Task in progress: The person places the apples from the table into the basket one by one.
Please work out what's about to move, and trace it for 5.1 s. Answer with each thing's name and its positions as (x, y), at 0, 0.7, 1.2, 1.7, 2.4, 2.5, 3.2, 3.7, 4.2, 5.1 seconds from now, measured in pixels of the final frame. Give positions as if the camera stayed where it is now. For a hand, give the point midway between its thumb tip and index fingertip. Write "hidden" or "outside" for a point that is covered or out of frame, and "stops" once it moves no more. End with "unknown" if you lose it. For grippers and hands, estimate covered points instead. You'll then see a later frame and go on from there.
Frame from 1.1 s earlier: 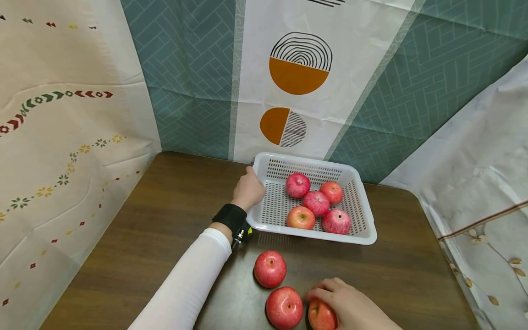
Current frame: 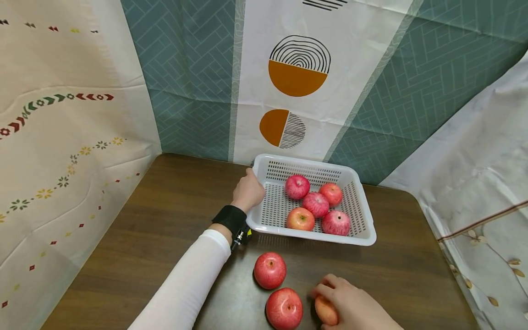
red-yellow apple: (330, 307) (326, 277) (310, 246) (297, 202) (282, 198) (282, 198) (282, 198) (282, 200) (282, 201) (280, 204)
right hand: (314, 315) (311, 283) (293, 246) (284, 201) (270, 201) (270, 202) (271, 202) (270, 207) stops

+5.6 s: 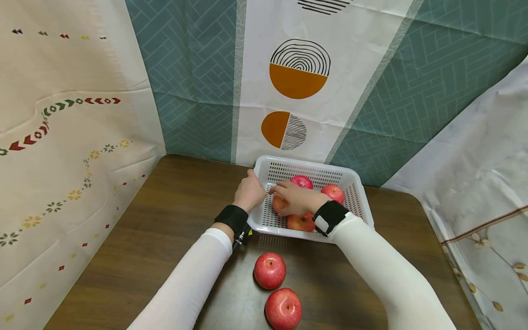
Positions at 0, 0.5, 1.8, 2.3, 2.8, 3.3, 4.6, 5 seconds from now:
large red apple: (283, 309) (283, 309) (283, 309) (283, 309) (282, 312) (286, 313) (294, 313) (302, 298)
right hand: (272, 204) (277, 206) (287, 264) (278, 313) (274, 326) (276, 327) (277, 329) (291, 309)

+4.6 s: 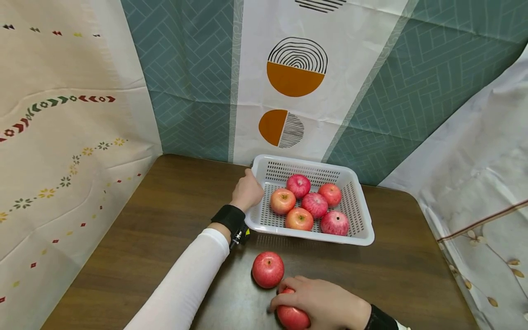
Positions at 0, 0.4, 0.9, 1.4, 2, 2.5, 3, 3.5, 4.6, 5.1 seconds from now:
large red apple: (294, 310) (301, 294) (301, 281) (293, 249) (282, 207) (273, 210) (270, 212) (268, 213) stops
right hand: (277, 325) (291, 306) (287, 294) (279, 257) (269, 209) (261, 208) (258, 209) stops

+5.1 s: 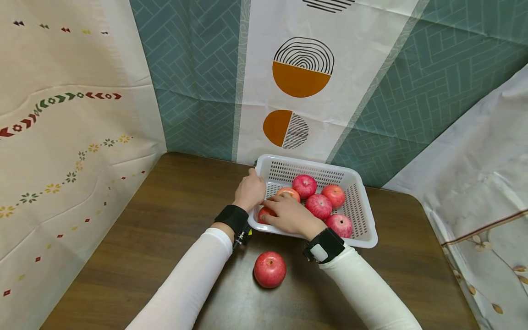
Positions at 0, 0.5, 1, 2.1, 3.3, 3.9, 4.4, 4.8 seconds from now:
right hand: (259, 211) (259, 211) (260, 212) (263, 227) (253, 283) stops

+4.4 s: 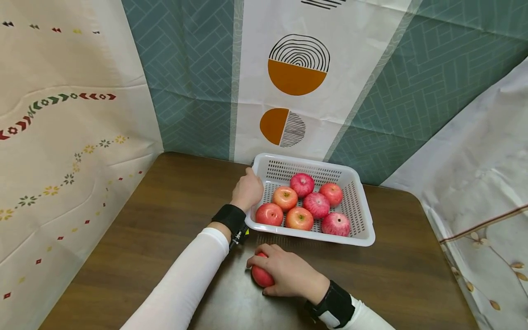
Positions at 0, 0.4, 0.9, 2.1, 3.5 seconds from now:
red apple: (266, 270) (266, 270) (267, 268) (281, 200) (271, 172)
right hand: (253, 281) (253, 281) (254, 278) (269, 203) (264, 172)

